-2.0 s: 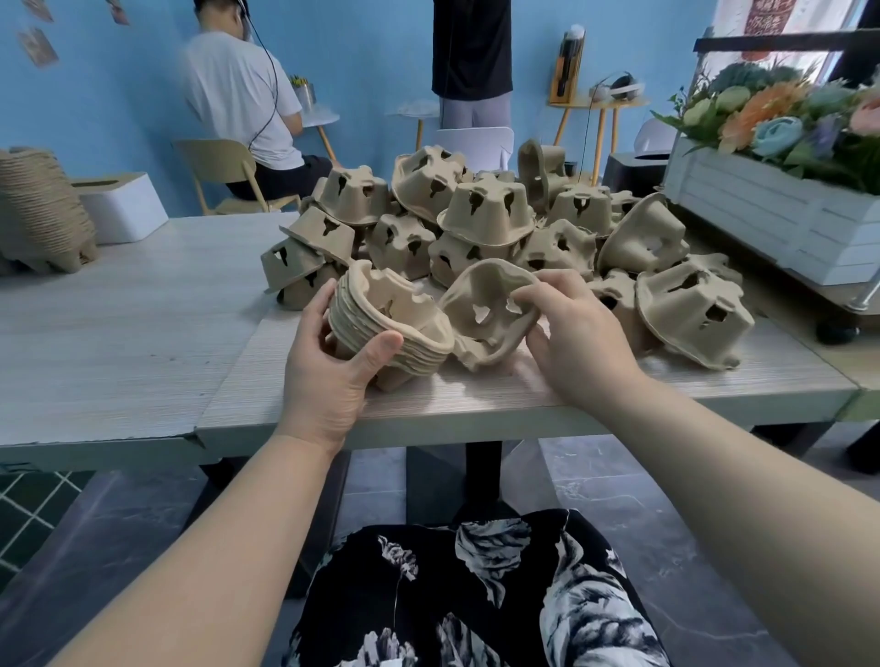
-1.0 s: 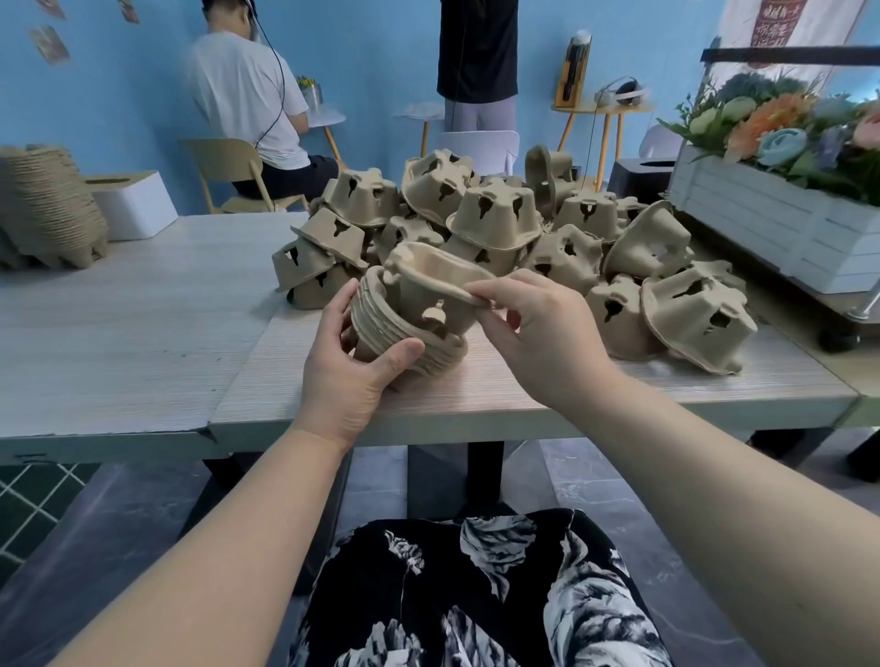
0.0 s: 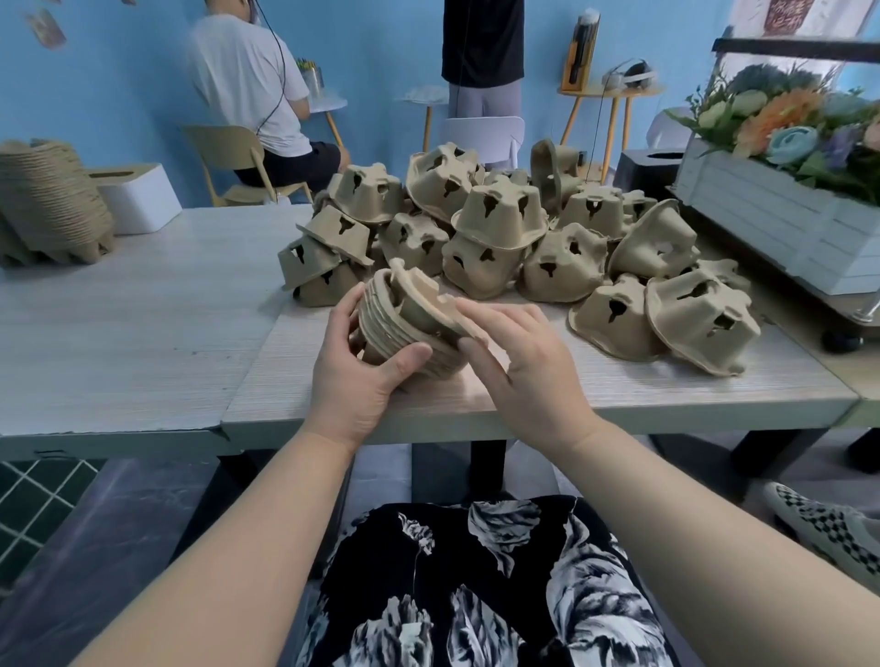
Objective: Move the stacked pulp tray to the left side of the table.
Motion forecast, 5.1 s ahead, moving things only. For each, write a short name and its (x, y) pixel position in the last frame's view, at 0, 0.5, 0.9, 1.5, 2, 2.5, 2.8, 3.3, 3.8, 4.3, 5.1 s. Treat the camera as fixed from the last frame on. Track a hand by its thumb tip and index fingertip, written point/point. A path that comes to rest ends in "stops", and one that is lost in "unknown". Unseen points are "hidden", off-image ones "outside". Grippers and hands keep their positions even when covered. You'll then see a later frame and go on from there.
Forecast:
stack of nested pulp trays: (408, 330) (451, 317) (478, 310) (525, 315) (558, 316) (526, 318) (496, 308) (476, 312) (477, 311) (476, 309) (513, 308)
brown pulp cup tray: (432, 305) (465, 300) (486, 290) (534, 297) (569, 303) hidden hidden hidden hidden hidden hidden
brown pulp cup tray: (703, 320) (703, 320) (703, 320) (688, 309) (681, 238) (577, 274) (559, 256) (497, 278) (506, 270) (496, 279) (527, 291)
left hand: (435, 350)/(377, 286) (485, 340)/(421, 266) (513, 320)/(456, 245) (568, 325)/(499, 249) (595, 336)/(529, 251) (563, 331)/(501, 246) (533, 323)/(463, 244) (506, 316)/(447, 245) (511, 315)/(449, 246) (507, 315)/(449, 245) (554, 327)/(486, 246)
right hand: (467, 333)/(460, 301) (504, 348)/(492, 329) (521, 345)/(511, 322) (660, 344)/(677, 284) (676, 229)/(696, 219) (613, 317)/(618, 268) (603, 284)/(594, 274) (569, 288)/(550, 258) (552, 277)/(551, 278) (530, 293)/(534, 268) (607, 320)/(648, 280)

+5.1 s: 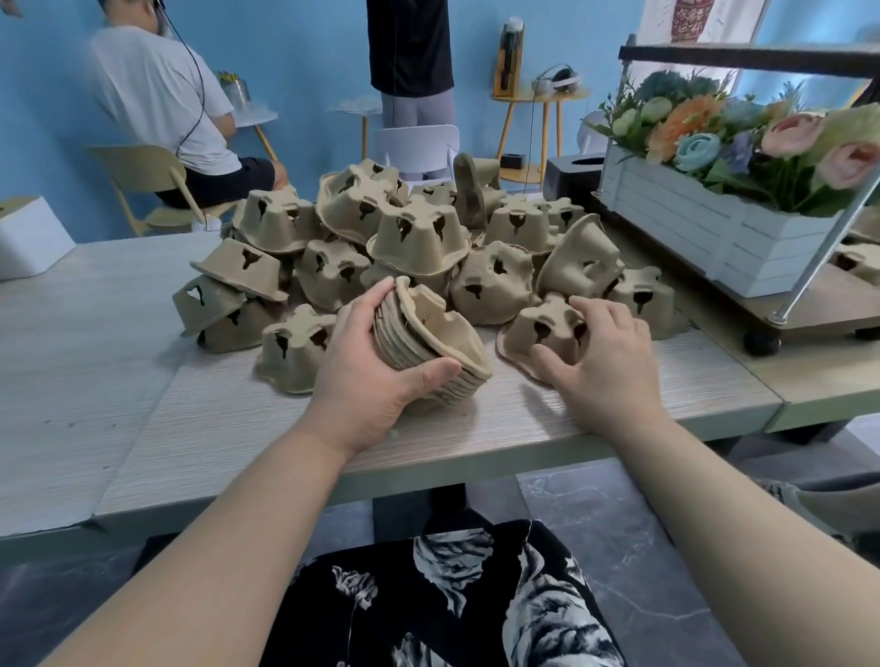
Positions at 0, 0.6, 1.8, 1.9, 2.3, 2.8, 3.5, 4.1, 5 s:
stack of nested pulp trays: (428, 347) (423, 347) (427, 343) (423, 345) (412, 342) (423, 337) (433, 335) (444, 334) (452, 340)
brown pulp cup tray: (440, 327) (433, 327) (433, 314) (433, 323) (419, 317) (432, 314) hidden hidden hidden
brown pulp cup tray: (545, 338) (554, 329) (538, 283) (526, 300) (532, 278) (481, 238) (443, 308) (470, 308) (480, 318)
brown pulp cup tray: (582, 260) (582, 260) (582, 260) (582, 260) (582, 260) (582, 260) (582, 260) (570, 324) (557, 330)
left hand: (469, 367)/(396, 277) (449, 367)/(387, 282) (449, 367)/(382, 281) (447, 369)/(379, 284) (433, 366)/(359, 293) (447, 363)/(372, 279) (459, 358)/(386, 271) (471, 357)/(402, 267) (480, 364)/(410, 275)
right hand: (535, 344)/(573, 297) (557, 316)/(575, 286) (591, 313)/(566, 282) (580, 310)/(552, 290) (595, 289)/(579, 267) (530, 276)/(527, 264) (535, 321)/(517, 297) (585, 329)/(588, 325) (562, 378)/(560, 358)

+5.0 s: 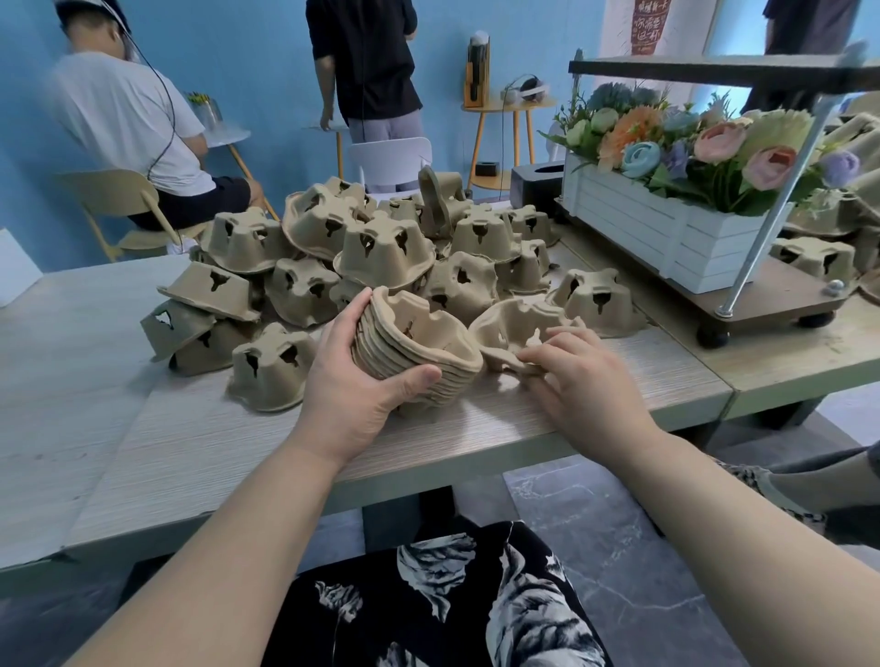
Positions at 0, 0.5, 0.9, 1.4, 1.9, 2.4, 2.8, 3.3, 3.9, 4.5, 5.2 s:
stack of nested pulp trays: (415, 349) (417, 351) (414, 352) (449, 345) (446, 343) (414, 345) (409, 346) (411, 346) (413, 356) (403, 353) (325, 348)
brown pulp cup tray: (518, 334) (469, 290) (429, 324) (470, 321) (467, 319) (424, 322) (418, 323) (419, 322) hidden hidden hidden
brown pulp cup tray: (598, 301) (598, 301) (598, 301) (585, 300) (553, 328) (520, 332) (524, 297) (542, 353) (449, 308) (404, 327) (307, 316)
left hand: (440, 371)/(373, 288) (442, 374)/(378, 288) (438, 372)/(372, 292) (472, 366)/(409, 284) (470, 370)/(402, 287) (435, 371)/(366, 290) (430, 372)/(366, 293) (431, 370)/(364, 291) (441, 383)/(373, 299) (426, 384)/(357, 295) (344, 370)/(281, 285)
right hand: (527, 380)/(524, 360) (506, 328)/(498, 326) (484, 369)/(461, 359) (567, 306)/(579, 275) (542, 325)/(547, 286) (521, 335)/(524, 273) (531, 309)/(551, 299) (560, 377)/(543, 294) (452, 317)/(482, 274) (443, 354)/(439, 312) (368, 242)/(392, 197)

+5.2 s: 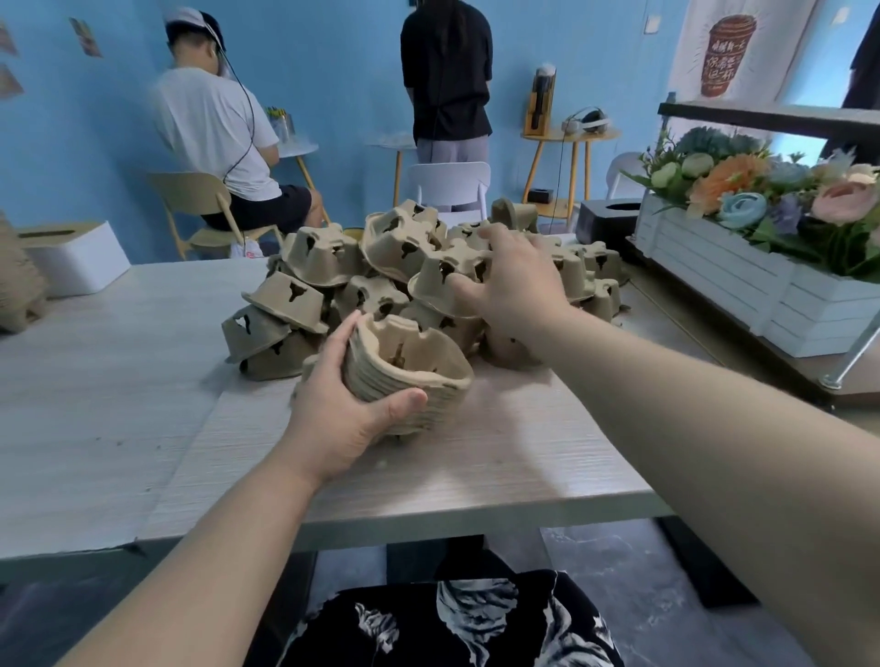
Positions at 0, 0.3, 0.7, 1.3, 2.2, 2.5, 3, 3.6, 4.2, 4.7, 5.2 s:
stack of nested pulp trays: (406, 375) (406, 375) (407, 378) (409, 386) (412, 380) (414, 382) (453, 373) stops
brown pulp cup tray: (454, 278) (446, 279) (433, 253) (462, 321) (420, 342) (420, 352) (460, 347) (466, 341) (470, 342) hidden hidden
brown pulp cup tray: (512, 344) (512, 344) (512, 344) (512, 344) (512, 344) (512, 344) (531, 321) (597, 351) (591, 370) (558, 310) (493, 343)
left hand: (430, 403)/(365, 307) (425, 404)/(366, 309) (428, 404)/(365, 310) (435, 408)/(365, 315) (431, 410)/(373, 315) (436, 412)/(380, 316) (481, 401)/(418, 306) (483, 399)/(424, 304) (481, 403)/(431, 304) (481, 400)/(437, 303) (476, 399)/(426, 302)
right hand: (451, 271)/(477, 228) (443, 264)/(458, 224) (443, 253)/(459, 226) (481, 353)/(491, 263) (466, 383)/(454, 328) (474, 378)/(460, 330) (517, 331)/(522, 271) (558, 388)/(611, 291) (611, 381)/(613, 367) (578, 333)/(579, 333) (525, 367)/(513, 357)

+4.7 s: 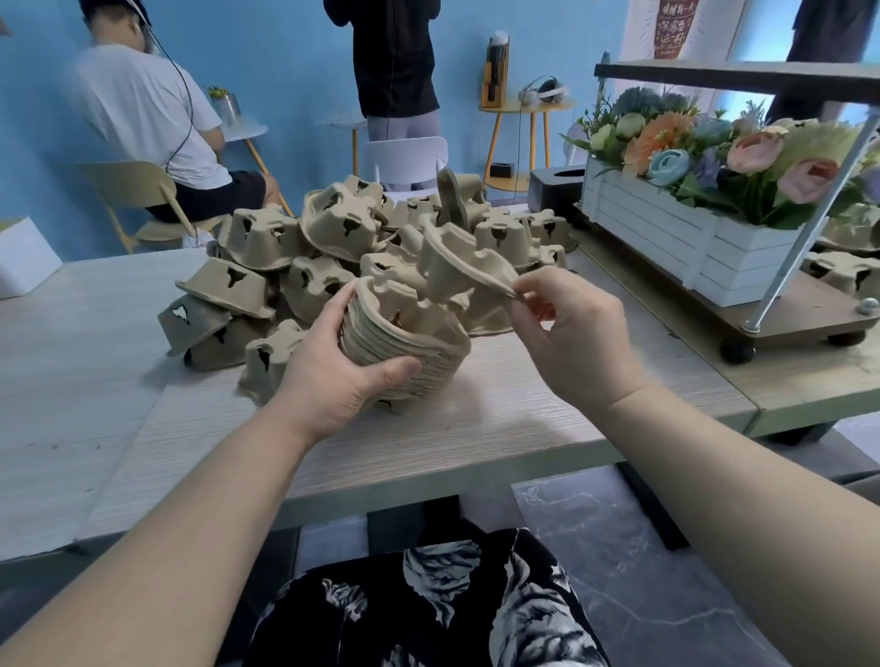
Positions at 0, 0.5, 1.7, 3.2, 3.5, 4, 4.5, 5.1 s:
stack of nested pulp trays: (403, 344) (397, 344) (314, 352) (323, 351) (321, 351) (299, 363) (118, 372) (125, 395)
brown pulp cup tray: (467, 268) (406, 302) (310, 319) hidden hidden hidden hidden hidden
brown pulp cup tray: (392, 268) (392, 268) (391, 293) (342, 292) (338, 290) (307, 318) (130, 329) (142, 355)
left hand: (418, 369)/(374, 277) (413, 368)/(362, 276) (327, 379)/(270, 295) (342, 377)/(285, 287) (341, 370)/(281, 287) (326, 390)/(269, 297) (146, 398)/(59, 313) (132, 431)/(79, 340)
right hand: (511, 296)/(512, 296) (459, 333)/(451, 325) (428, 282)/(418, 274) (367, 267)/(368, 267) (376, 302)/(369, 298) (325, 348)/(315, 340) (285, 361)/(284, 315) (264, 385)/(264, 349)

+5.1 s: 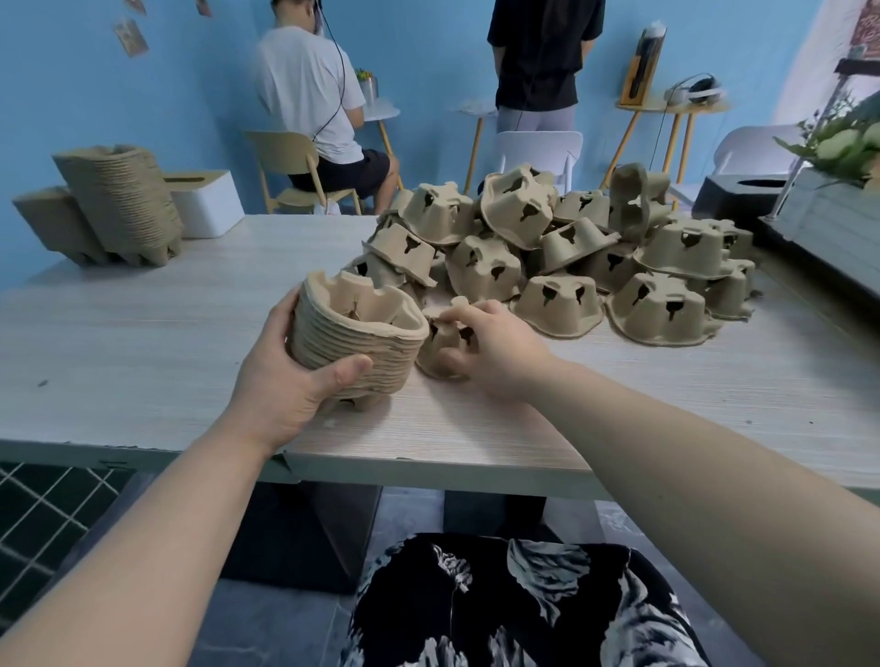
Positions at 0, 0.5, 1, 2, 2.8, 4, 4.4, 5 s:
stack of nested pulp trays: (357, 337) (434, 332) (489, 329) (505, 333) (504, 322) (503, 318) (525, 327) (524, 325)
brown pulp cup tray: (364, 304) (444, 299) (502, 297) hidden hidden hidden hidden hidden
brown pulp cup tray: (447, 344) (546, 366) (613, 333) (534, 280) (512, 287) (515, 284) (539, 293) (536, 293)
brown pulp cup tray: (558, 304) (558, 304) (558, 304) (558, 304) (558, 304) (614, 304) (652, 331) (652, 311)
left hand: (374, 369)/(319, 281) (461, 364)/(398, 275) (513, 361)/(451, 270) (528, 367)/(466, 267) (540, 336)/(483, 239) (537, 329)/(461, 242) (560, 342)/(483, 246) (565, 346)/(487, 245)
right hand: (438, 352)/(438, 318) (539, 354)/(565, 329) (624, 380)/(646, 283) (574, 301)/(562, 287) (569, 312)/(546, 301) (607, 315)/(655, 251) (635, 361)/(691, 270) (686, 336)/(695, 337)

